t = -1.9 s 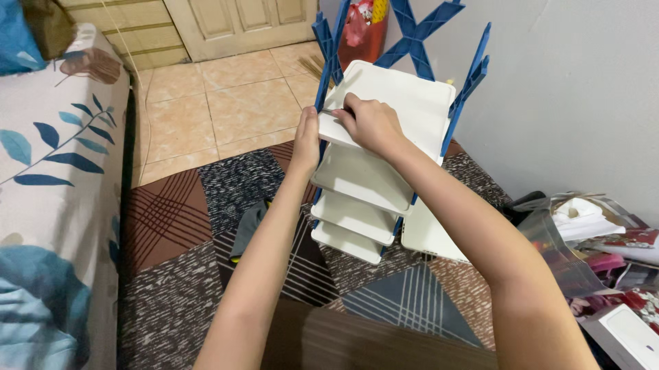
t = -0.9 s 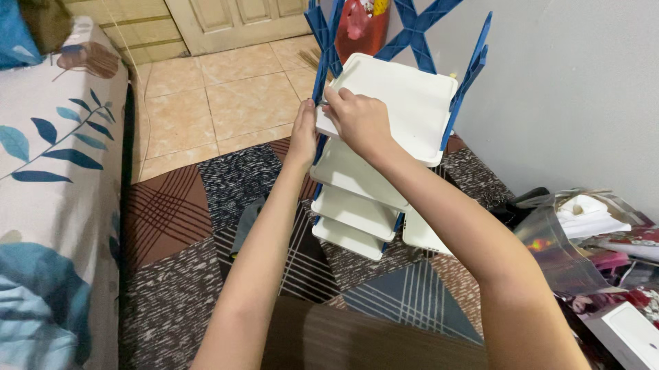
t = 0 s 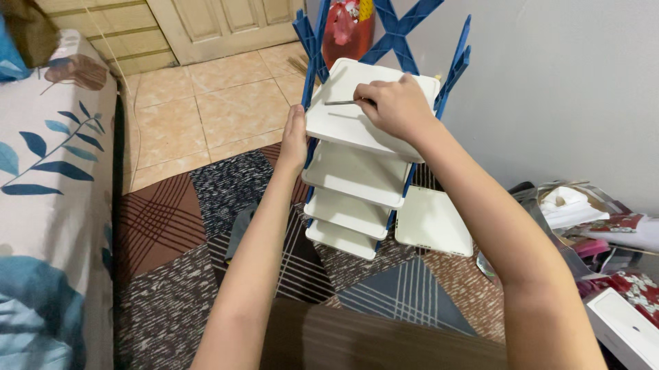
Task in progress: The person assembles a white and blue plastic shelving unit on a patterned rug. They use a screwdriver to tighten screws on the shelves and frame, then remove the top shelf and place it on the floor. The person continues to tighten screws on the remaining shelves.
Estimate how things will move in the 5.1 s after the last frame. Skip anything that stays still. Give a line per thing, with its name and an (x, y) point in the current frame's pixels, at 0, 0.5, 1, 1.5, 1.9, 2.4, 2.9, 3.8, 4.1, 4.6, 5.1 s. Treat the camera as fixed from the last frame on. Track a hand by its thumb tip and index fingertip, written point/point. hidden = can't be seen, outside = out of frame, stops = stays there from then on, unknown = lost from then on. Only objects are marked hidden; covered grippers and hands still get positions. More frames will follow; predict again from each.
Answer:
screwdriver with black handle: (348, 102) (366, 93) (356, 66) (346, 82) (341, 85) (340, 86) (344, 88) (335, 85) (331, 84) (341, 86) (337, 82)
left hand: (299, 107)/(314, 107) (297, 106)/(312, 108) (303, 113)/(315, 113) (301, 114)/(315, 118) (302, 113)/(318, 114) (304, 115)/(318, 114) (312, 103)/(310, 94) (317, 97)/(319, 86) stops
right hand: (358, 105)/(358, 102) (376, 84)/(369, 89) (366, 68)/(373, 65) (351, 84)/(356, 81) (348, 88)/(353, 84) (346, 87)/(351, 89) (353, 95)/(354, 79) (339, 91)/(347, 80) (334, 93)/(346, 87) (342, 93)/(351, 85) (343, 92)/(343, 81)

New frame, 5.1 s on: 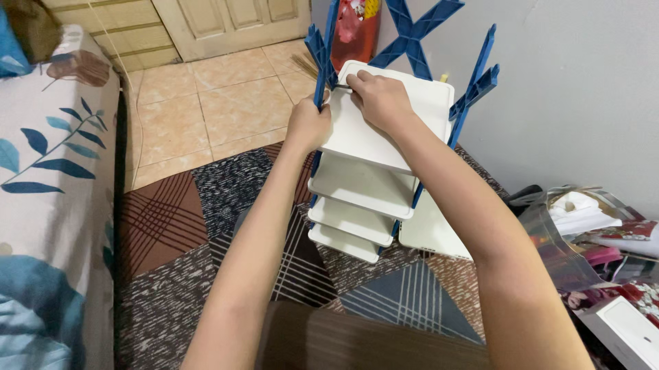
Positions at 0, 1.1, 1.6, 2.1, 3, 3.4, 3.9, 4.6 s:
screwdriver with black handle: (345, 87) (349, 92) (349, 89) (351, 89) (322, 116) (326, 116) (321, 115) hidden
left hand: (326, 106)/(326, 93) (328, 107)/(328, 95) (327, 106)/(327, 92) (322, 101)/(316, 94) (320, 129)/(302, 103) (319, 130)/(306, 104) (321, 127)/(305, 101) (316, 119)/(306, 104)
right hand: (351, 97)/(352, 86) (354, 95)/(357, 90) (349, 96)/(348, 87) (354, 97)/(356, 90) (327, 123)/(330, 114) (318, 109)/(326, 101) (330, 121)/(319, 103) (333, 112)/(321, 102)

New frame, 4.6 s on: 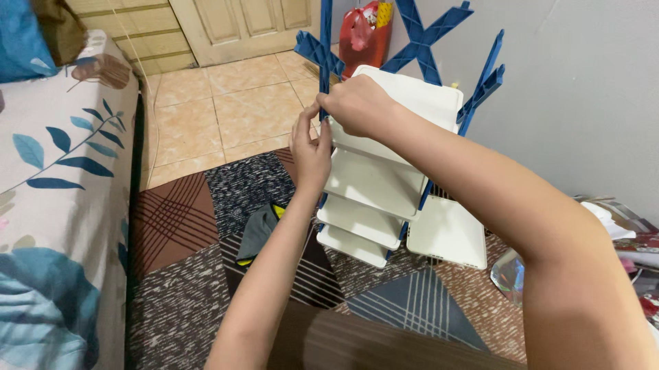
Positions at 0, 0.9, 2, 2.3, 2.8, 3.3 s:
screwdriver with black handle: hidden (346, 105) hidden hidden (400, 96) hidden
blue X-shaped plastic support: (323, 58) (322, 53) (369, 55) (364, 105) (324, 85) (334, 67)
left hand: (327, 121)/(318, 106) (315, 107)/(314, 94) (325, 112)/(329, 100) (339, 110)/(338, 96) (269, 81)/(266, 72) (271, 108)/(272, 105)
right hand: (343, 115)/(332, 105) (355, 112)/(350, 102) (340, 104)/(334, 108) (376, 108)/(360, 107) (402, 106)/(407, 96) (388, 103)/(386, 100)

